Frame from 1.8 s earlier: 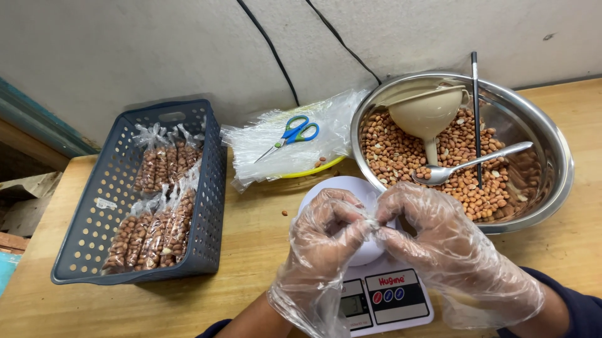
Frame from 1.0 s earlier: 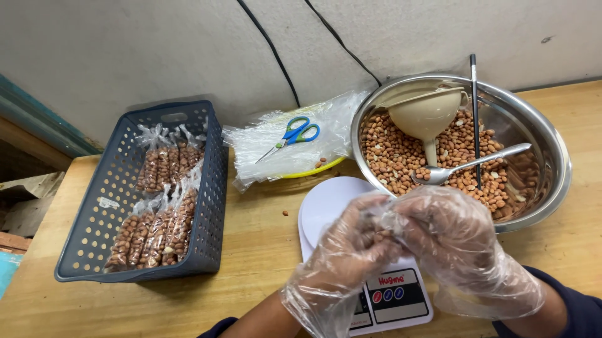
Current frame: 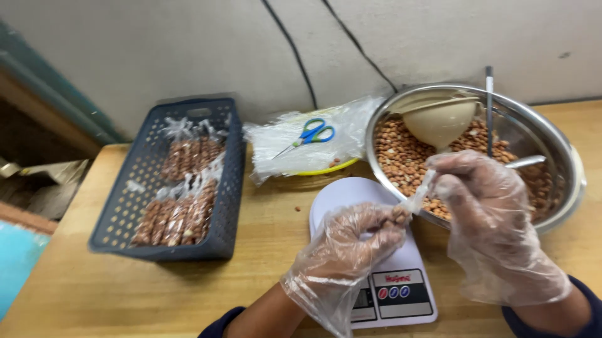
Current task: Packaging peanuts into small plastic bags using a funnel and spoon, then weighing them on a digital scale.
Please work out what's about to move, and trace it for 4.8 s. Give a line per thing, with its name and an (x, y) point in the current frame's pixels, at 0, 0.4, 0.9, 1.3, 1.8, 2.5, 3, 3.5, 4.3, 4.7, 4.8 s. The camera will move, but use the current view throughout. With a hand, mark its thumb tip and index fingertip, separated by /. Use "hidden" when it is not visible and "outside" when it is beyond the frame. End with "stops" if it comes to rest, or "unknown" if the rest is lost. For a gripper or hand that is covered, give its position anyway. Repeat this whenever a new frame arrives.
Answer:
small clear bag of peanuts: (399, 216) (194, 157) (157, 211) (152, 215) (146, 220) stops
small clear plastic bag: hidden hidden hidden hidden hidden hidden (332, 115) (377, 206) (468, 246) (434, 209) (424, 203)
left hand: (400, 230)/(407, 222) (205, 166)/(205, 178) (162, 193)/(154, 194) (216, 170)/(186, 155) (385, 219)/(367, 170) (396, 238)/(389, 189) (378, 219)/(377, 198) (342, 171)/(351, 170) (406, 167)/(467, 146) (419, 184)/(458, 148) (420, 172)/(442, 148)
right hand: (441, 181)/(437, 168) (437, 183)/(431, 170) (416, 187)/(409, 178) (422, 185)/(417, 175) (458, 168)/(452, 157) (363, 114)/(345, 107) (356, 87)/(356, 93) (383, 206)/(368, 200) (455, 215)/(437, 224) (452, 229)/(436, 247) (438, 225)/(437, 240)

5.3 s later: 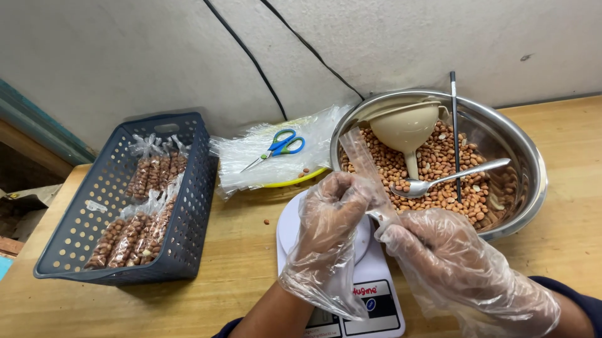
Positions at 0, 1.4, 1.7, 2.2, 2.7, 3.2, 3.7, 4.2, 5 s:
small clear plastic bag: (374, 192) (371, 244) (367, 255) (371, 244) (372, 245) (371, 248) (370, 248) (379, 272) (394, 258)
beige plastic funnel: (405, 127) (432, 108) (439, 111) (471, 100) (465, 104) (461, 106) (453, 112) (421, 161) (352, 131)
left hand: (371, 188)/(371, 192) (376, 193)/(381, 207) (378, 205)/(379, 206) (387, 202)/(385, 208) (390, 207)/(389, 200) (390, 202)/(393, 188) (389, 199)/(390, 183) (404, 211)/(409, 224) (378, 188)/(371, 159)
right hand: (394, 231)/(400, 246) (465, 117)/(467, 119) (483, 120)/(477, 125) (523, 106)/(519, 99) (520, 107)/(506, 101) (515, 114)/(502, 124) (510, 116)/(493, 127) (487, 156)/(466, 156) (469, 182)/(477, 186)

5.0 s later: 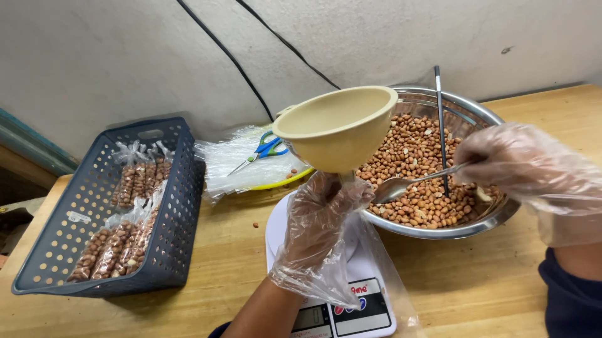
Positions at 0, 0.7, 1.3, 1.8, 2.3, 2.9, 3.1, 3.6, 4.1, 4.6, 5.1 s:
small clear plastic bag: (381, 258) (379, 260) (371, 243) (364, 232) (345, 244) (358, 256) (357, 254) (363, 251) (358, 263) (360, 249) (363, 247)
beige plastic funnel: (337, 131) (316, 134) (356, 136) (344, 151) (347, 133) (317, 135) (313, 130) (310, 131) (330, 139) (297, 137) (327, 136)
metal spoon: (428, 177) (425, 142) (431, 156) (435, 120) (497, 89) (446, 193) (450, 199) (456, 177) (416, 187) (453, 135) (432, 169)
left hand: (362, 188)/(355, 159) (344, 178)/(344, 169) (330, 176)/(326, 162) (315, 179)/(322, 169) (330, 180)/(354, 160) (339, 186)/(350, 168) (336, 180)/(337, 170) (327, 178)/(339, 163) (349, 198)/(375, 176) (331, 183)/(341, 189) (348, 186)/(336, 148)
right hand: (455, 178)/(463, 181) (460, 121)/(453, 125) (455, 136)/(444, 140) (495, 105)/(483, 109) (560, 80)/(565, 90) (486, 142)/(475, 143) (487, 147)/(472, 140) (503, 130)/(506, 139) (471, 140)/(466, 148) (515, 94)/(507, 110) (461, 131)/(453, 139)

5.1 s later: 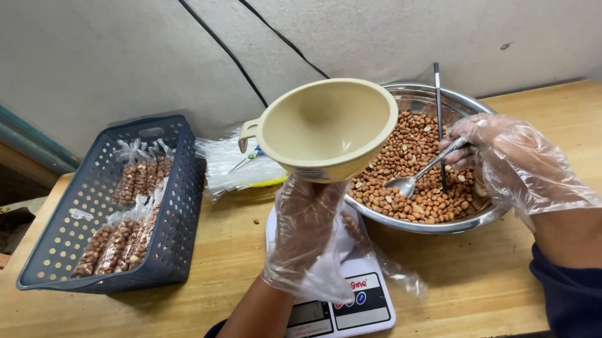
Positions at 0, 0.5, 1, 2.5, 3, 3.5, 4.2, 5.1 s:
small clear plastic bag: (362, 239) (364, 229) (370, 232) (363, 231) (356, 223) (355, 220) (360, 226) (362, 234)
beige plastic funnel: (326, 130) (355, 150) (367, 136) (274, 127) (283, 119) (317, 126) (358, 146) (315, 133)
metal spoon: (431, 164) (455, 121) (471, 95) (465, 113) (438, 144) (421, 156) (448, 109) (464, 121)
left hand: (347, 179)/(336, 142) (317, 174)/(329, 165) (357, 189)/(357, 166) (310, 170)/(323, 167) (318, 169)/(320, 151) (319, 164)/(308, 140) (340, 182)/(338, 173) (335, 178)/(339, 162)
right hand: (460, 126)/(452, 133) (502, 95)/(497, 104) (532, 81)/(542, 86) (528, 85)/(509, 99) (476, 109)/(470, 119) (458, 121)/(455, 129) (546, 96)/(535, 95) (540, 88)/(535, 98)

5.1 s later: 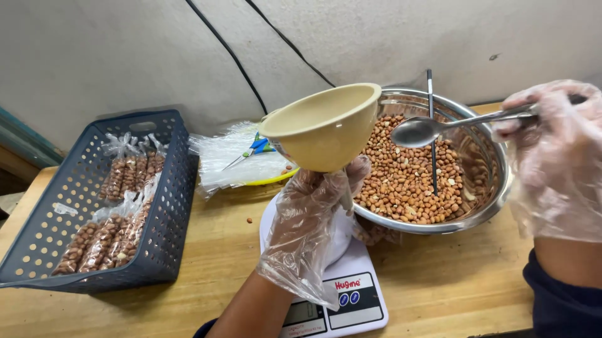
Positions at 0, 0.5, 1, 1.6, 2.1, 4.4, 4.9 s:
small clear plastic bag: (367, 230) (368, 232) (370, 228) (373, 185) (361, 181) (311, 235) (328, 282)
beige plastic funnel: (323, 129) (390, 150) (454, 85) (357, 147) stops
metal spoon: (466, 122) (439, 154) (409, 190) stops
left hand: (341, 174)/(344, 158) (374, 190)/(376, 172) (361, 184)/(358, 167) (318, 171)/(325, 136) (367, 203)/(366, 180) (308, 229)/(311, 216) (325, 254)/(341, 253)
right hand: (535, 94)/(530, 103) (435, 191)/(433, 156) (487, 120)/(491, 104) (403, 112)/(399, 121) (417, 130)/(408, 123) (338, 244)/(323, 227) (350, 241)/(327, 237)

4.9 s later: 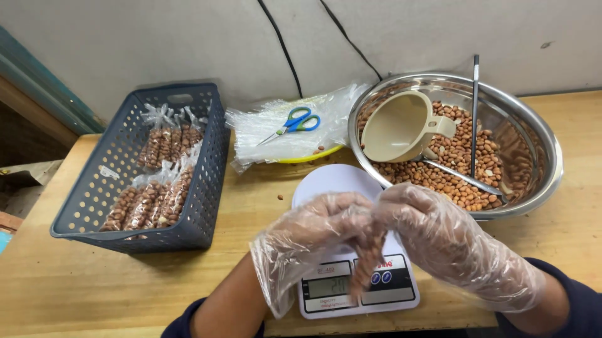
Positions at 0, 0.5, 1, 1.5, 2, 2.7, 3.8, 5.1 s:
small clear plastic bag: (368, 255) (362, 253) (379, 194) (357, 171) (375, 219) (399, 243) (386, 223) (388, 229)
left hand: (370, 226)/(383, 228) (379, 227)/(383, 252) (371, 219)/(376, 197) (346, 187)/(367, 173) (374, 225)/(378, 221) (379, 233)/(377, 225) (374, 216)/(371, 195) (380, 208)/(374, 209)
right hand: (389, 218)/(369, 210) (394, 210)/(402, 222) (400, 190)/(392, 186) (385, 208)/(383, 193) (393, 229)/(385, 226) (383, 221)/(385, 224) (384, 214)/(389, 191) (394, 210)/(403, 197)

